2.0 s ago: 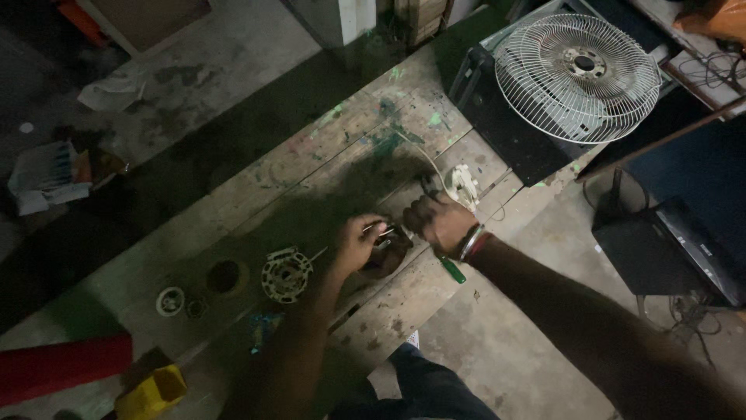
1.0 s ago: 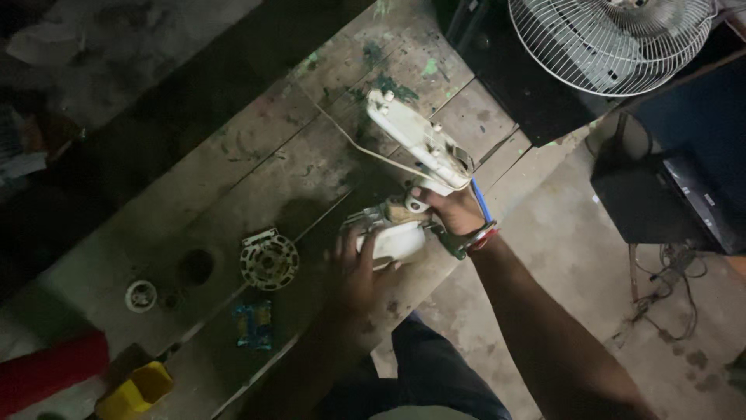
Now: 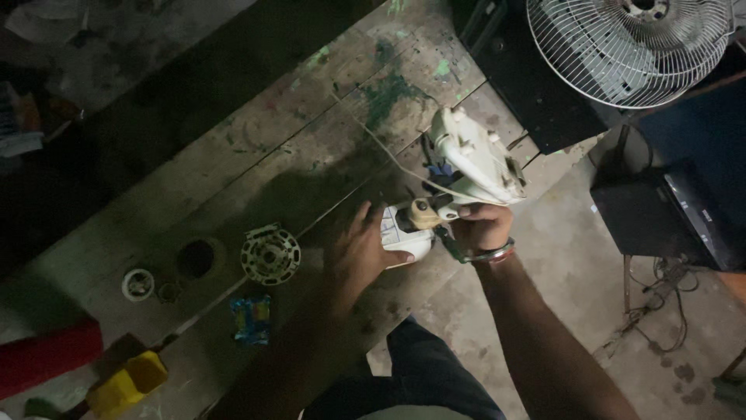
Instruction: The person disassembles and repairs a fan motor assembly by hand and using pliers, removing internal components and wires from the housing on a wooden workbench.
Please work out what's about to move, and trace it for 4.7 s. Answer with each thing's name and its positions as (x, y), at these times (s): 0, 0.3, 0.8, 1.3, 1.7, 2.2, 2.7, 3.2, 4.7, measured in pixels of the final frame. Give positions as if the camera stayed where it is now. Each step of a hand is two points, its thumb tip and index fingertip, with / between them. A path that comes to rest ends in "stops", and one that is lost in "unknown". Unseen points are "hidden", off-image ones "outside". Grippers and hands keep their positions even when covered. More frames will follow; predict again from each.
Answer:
white fan stand with attached motor: (464, 181) (447, 184) (432, 189) (422, 185) (430, 188) (464, 184) (453, 190) (446, 193) (431, 207)
white plastic motor housing cover: (402, 239) (394, 242) (386, 249) (367, 254) (371, 255) (353, 253) (378, 251) (389, 252) (388, 259)
left hand: (410, 261)/(378, 202) (410, 251)/(372, 204) (397, 257)/(363, 218) (378, 265)/(348, 222) (379, 263)/(350, 221) (364, 266)/(334, 220) (387, 267)/(356, 218) (399, 265)/(365, 220) (402, 271)/(372, 224)
right hand: (471, 210)/(463, 174) (449, 212)/(436, 172) (433, 219)/(421, 190) (434, 215)/(422, 180) (439, 216)/(432, 179) (474, 211)/(466, 174) (465, 223)/(451, 180) (446, 229)/(441, 191) (435, 232)/(437, 181)

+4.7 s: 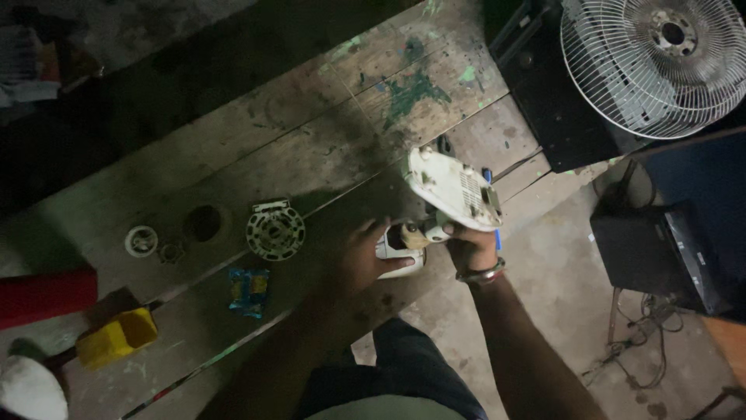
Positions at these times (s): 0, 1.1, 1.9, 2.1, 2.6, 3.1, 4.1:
white fan stand with attached motor: (450, 205) (452, 226) (472, 255) (471, 256) (463, 250) (463, 248) (431, 190)
white plastic motor housing cover: (397, 253) (399, 264) (409, 288) (411, 288) (406, 278) (402, 269) (393, 260)
left hand: (410, 266)/(385, 217) (410, 279)/(390, 230) (406, 273)/(406, 253) (404, 267)/(405, 253) (414, 298)/(389, 246) (410, 291)/(388, 247) (394, 246)/(379, 219)
right hand: (451, 231)/(460, 181) (450, 255)/(452, 208) (464, 262)/(463, 235) (466, 255)/(463, 231) (454, 239)/(444, 218) (460, 240)/(449, 216) (422, 209)/(426, 190)

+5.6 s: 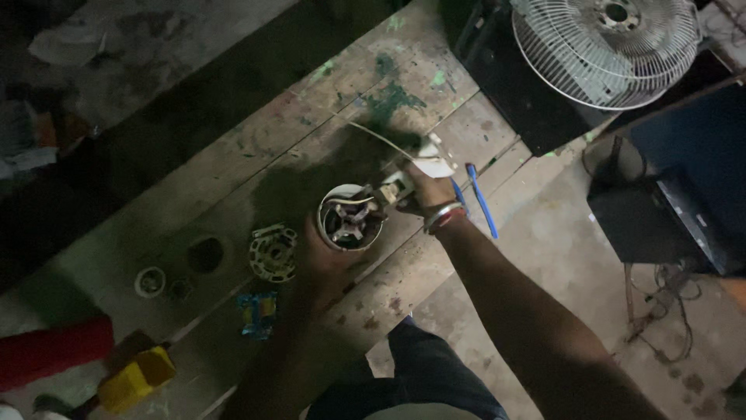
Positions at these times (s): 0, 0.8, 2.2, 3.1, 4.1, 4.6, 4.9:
white fan stand with attached motor: (414, 175) (426, 184) (429, 194) (439, 199) (433, 192) (438, 194) (439, 203)
white plastic motor housing cover: (350, 218) (351, 224) (351, 222) (359, 227) (352, 225) (358, 225) (361, 237)
left hand: (372, 249)/(334, 204) (367, 250)/(332, 205) (364, 257)/(344, 210) (368, 266)/(348, 217) (366, 257)/(347, 212) (371, 261)/(351, 217) (371, 268)/(343, 217)
right hand: (405, 164)/(408, 165) (408, 176)/(414, 177) (418, 194)/(415, 189) (429, 203)/(422, 198) (424, 198)/(417, 193) (427, 200)/(420, 192) (427, 211)/(415, 203)

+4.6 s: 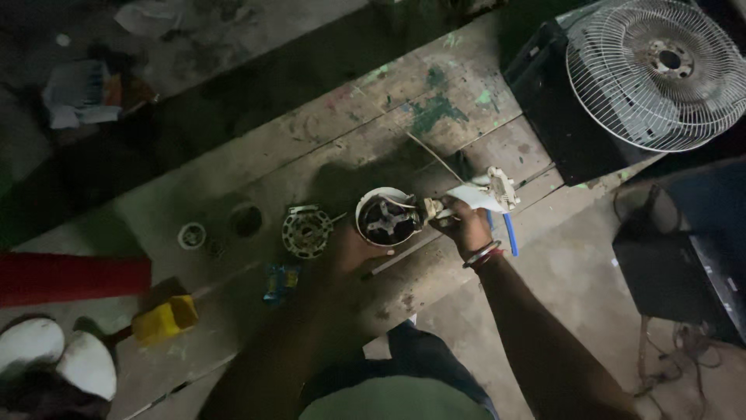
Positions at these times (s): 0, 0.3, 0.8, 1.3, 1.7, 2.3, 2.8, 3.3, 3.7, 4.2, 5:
white fan stand with attached motor: (466, 198) (466, 208) (463, 220) (466, 227) (475, 220) (487, 209) (494, 211) (500, 210) (494, 207) (493, 220) (494, 222)
white plastic motor housing cover: (386, 217) (387, 229) (387, 242) (396, 252) (400, 241) (416, 232) (414, 235) (404, 230) (400, 227) (401, 232) (405, 230)
left hand: (394, 253)/(381, 209) (393, 259)/(373, 208) (385, 252)/(375, 223) (372, 235)/(379, 233) (375, 216)/(377, 225) (429, 247)/(410, 195) (427, 268)/(413, 201) (412, 264)/(382, 198) (415, 264)/(378, 194) (415, 266)/(382, 210) (403, 245)/(397, 216)
right hand: (455, 202)/(449, 196) (453, 213)/(443, 205) (456, 231)/(442, 218) (460, 242)/(449, 227) (465, 235)/(452, 222) (473, 207)/(471, 201) (483, 203)/(465, 209) (491, 201)/(474, 208) (482, 197)/(461, 201) (495, 202)/(472, 208) (484, 206)/(465, 210)

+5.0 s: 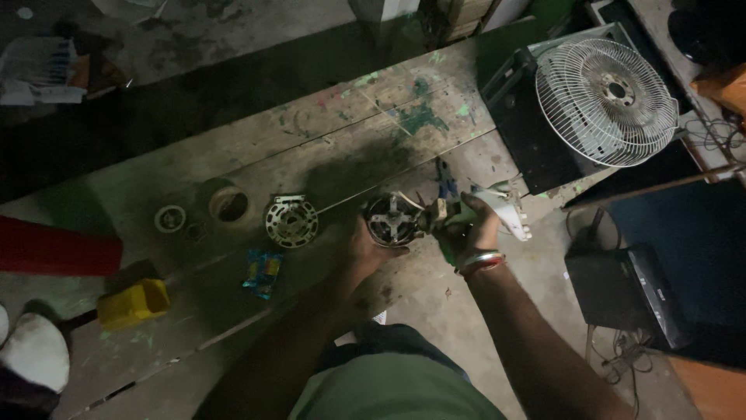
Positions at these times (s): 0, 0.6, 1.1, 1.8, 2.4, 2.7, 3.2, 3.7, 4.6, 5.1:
white fan stand with attached motor: (478, 210) (478, 206) (467, 199) (457, 189) (463, 193) (462, 198) (461, 205) (458, 196) (445, 203) (448, 197)
white plastic motor housing cover: (393, 220) (389, 222) (387, 235) (384, 230) (385, 224) (384, 225) (387, 225) (384, 229) (388, 221) (394, 225)
left hand: (391, 233)/(385, 208) (375, 215)/(375, 196) (400, 211)/(395, 196) (374, 211)/(367, 191) (406, 252)/(361, 200) (408, 251)/(365, 205) (406, 254)/(365, 205) (400, 256)/(365, 208) (400, 259)/(396, 200) (410, 243)/(397, 194)
right hand: (469, 196)/(452, 199) (471, 199)/(452, 198) (465, 198)/(454, 195) (449, 185)/(436, 186) (459, 190)/(442, 194) (455, 199)/(440, 199) (449, 207)/(442, 205) (444, 204)/(436, 197) (424, 209)/(417, 206) (426, 204)/(419, 201)

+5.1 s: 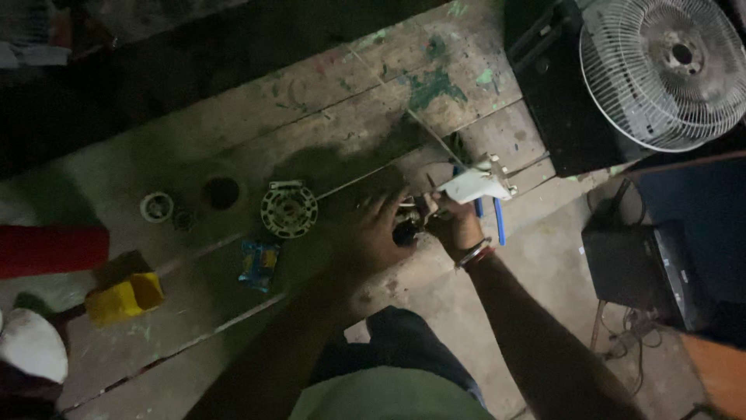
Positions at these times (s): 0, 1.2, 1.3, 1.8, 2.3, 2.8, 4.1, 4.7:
white fan stand with attached motor: (464, 188) (461, 176) (462, 175) (446, 163) (433, 153) (438, 150) (439, 123) (435, 123)
white plastic motor housing cover: (399, 223) (399, 220) (398, 221) (396, 219) (395, 216) (386, 217) (413, 200) (405, 200)
left hand: (416, 243)/(403, 187) (413, 249)/(399, 182) (413, 251)/(398, 183) (417, 241)/(388, 183) (420, 241)/(382, 178) (395, 236)/(372, 183) (408, 215)/(388, 168) (398, 206)/(380, 167)
right hand: (438, 196)/(429, 190) (467, 214)/(447, 201) (467, 201)/(448, 186) (424, 190)/(422, 172) (422, 182)/(413, 169) (411, 226)/(408, 199) (440, 209)/(431, 194) (438, 207)/(430, 193)

